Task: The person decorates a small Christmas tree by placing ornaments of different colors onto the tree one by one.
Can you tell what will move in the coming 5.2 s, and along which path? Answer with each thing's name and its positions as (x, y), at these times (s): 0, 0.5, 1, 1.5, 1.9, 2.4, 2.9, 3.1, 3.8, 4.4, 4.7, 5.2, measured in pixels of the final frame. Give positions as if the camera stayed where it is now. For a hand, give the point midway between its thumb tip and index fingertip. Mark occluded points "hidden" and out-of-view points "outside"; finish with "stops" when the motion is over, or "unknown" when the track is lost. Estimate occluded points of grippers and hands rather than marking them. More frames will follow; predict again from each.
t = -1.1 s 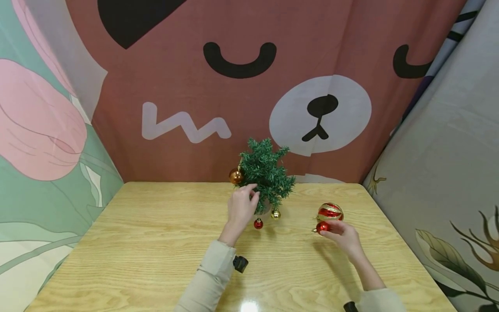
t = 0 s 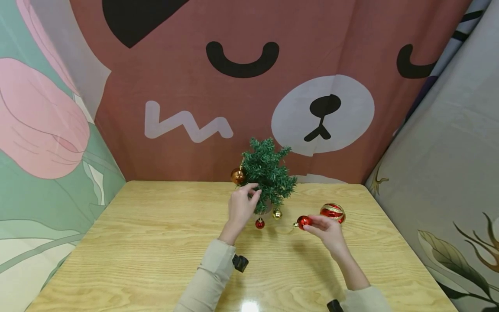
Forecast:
shiny red ball ornament: (304, 223) (303, 223) (300, 224) (298, 223) (294, 221) (288, 217) (283, 213) (282, 211) (280, 204) stops
left hand: (262, 188) (263, 187) (261, 187) (259, 186) (259, 185) (260, 185) (259, 184) (259, 185) (260, 190) (273, 201) (271, 200) (263, 200)
right hand: (309, 223) (308, 224) (305, 224) (302, 223) (299, 221) (293, 218) (288, 214) (286, 211) (282, 204) (284, 201) stops

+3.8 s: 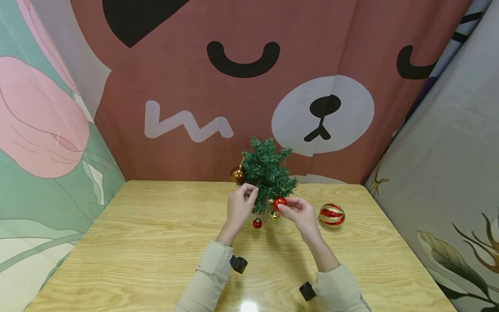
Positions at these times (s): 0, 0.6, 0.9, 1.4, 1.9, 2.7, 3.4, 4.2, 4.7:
shiny red ball ornament: (280, 205) (279, 202) (278, 202) (278, 201) (276, 203) (270, 205) (268, 205) (267, 209) (268, 210)
left hand: (260, 190) (273, 201) (271, 200) (264, 201) (260, 200) (260, 186) stops
right hand: (282, 204) (284, 201) (284, 201) (285, 199) (283, 202) (273, 203) (270, 203) (270, 206) (272, 207)

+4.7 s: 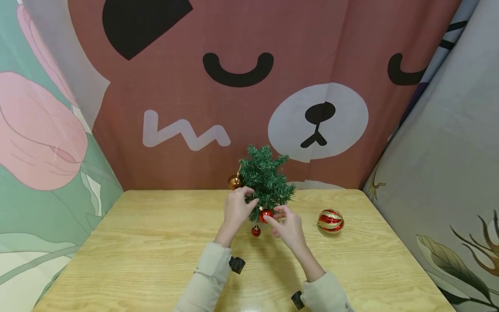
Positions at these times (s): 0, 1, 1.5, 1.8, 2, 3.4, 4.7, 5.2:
left hand: (258, 197) (259, 192) (260, 184) (261, 179) (262, 175) (267, 169) stops
right hand: (270, 213) (290, 219) (311, 223) (320, 224) (325, 224) (342, 220) (338, 219) (336, 216)

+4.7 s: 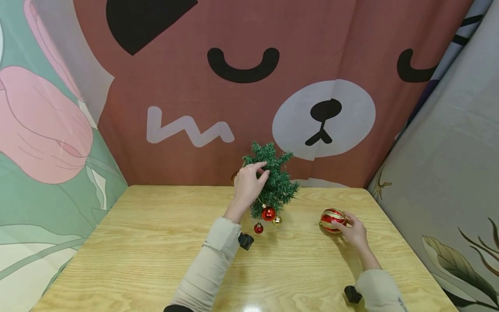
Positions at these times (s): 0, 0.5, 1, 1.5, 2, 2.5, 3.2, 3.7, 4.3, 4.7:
large red and gold striped ornament: (333, 221) (331, 218) (328, 212) (325, 205) (320, 198) (312, 190) (303, 186) (298, 184) stops
right hand: (341, 218) (340, 216) (339, 212) (337, 207) (332, 198) (326, 191) (316, 187) (311, 185) stops

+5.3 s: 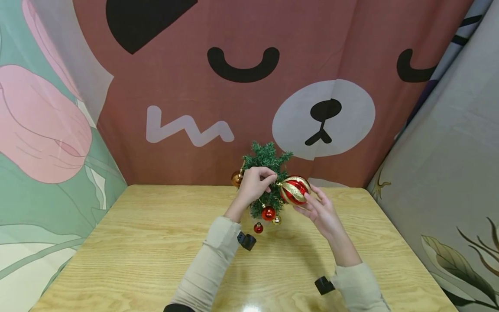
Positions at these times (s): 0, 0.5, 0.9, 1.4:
large red and gold striped ornament: (296, 191) (288, 201) (286, 201) (283, 195)
left hand: (279, 177) (283, 175) (285, 174) (281, 166)
right hand: (307, 189) (304, 192) (287, 177) (278, 170)

